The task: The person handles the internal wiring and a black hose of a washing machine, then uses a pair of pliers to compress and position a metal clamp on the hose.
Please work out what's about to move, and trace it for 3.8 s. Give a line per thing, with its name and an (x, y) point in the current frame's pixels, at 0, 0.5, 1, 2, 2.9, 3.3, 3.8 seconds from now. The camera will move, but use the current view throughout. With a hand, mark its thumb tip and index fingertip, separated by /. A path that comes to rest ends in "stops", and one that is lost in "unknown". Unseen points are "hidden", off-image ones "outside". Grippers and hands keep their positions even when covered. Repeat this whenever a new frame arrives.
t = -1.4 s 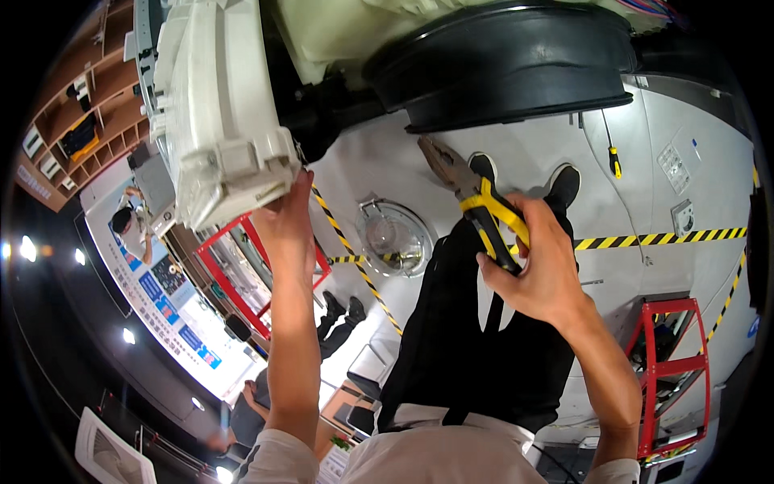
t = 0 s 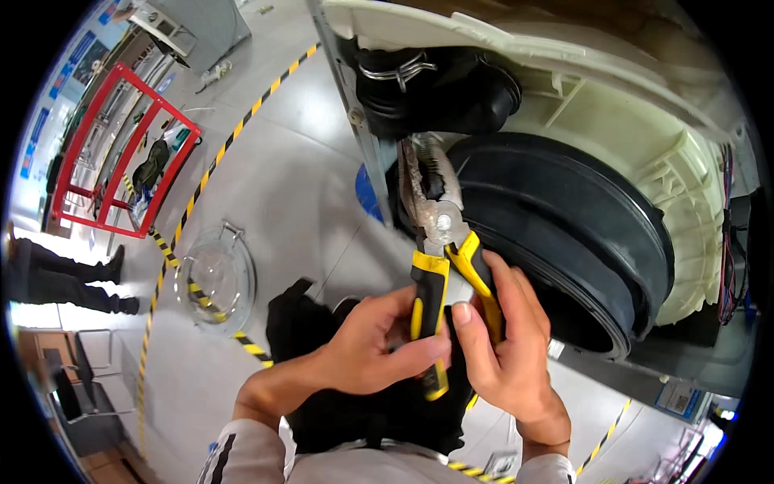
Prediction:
yellow and black pliers: (445, 254) (455, 225) (489, 170) (485, 156) (497, 142) (497, 136) (497, 135)
left hand: (438, 349)/(442, 326) (422, 340)/(452, 333) (476, 248)/(514, 283) (487, 228)/(524, 250) (503, 140)/(561, 133) (508, 115)/(565, 103) (518, 100)/(581, 108)
right hand: (461, 313)/(484, 259) (462, 348)/(555, 206) (500, 235)/(577, 165) (514, 324)/(572, 111) (552, 305)/(568, 115) (558, 293)/(583, 103) (562, 294)/(595, 112)

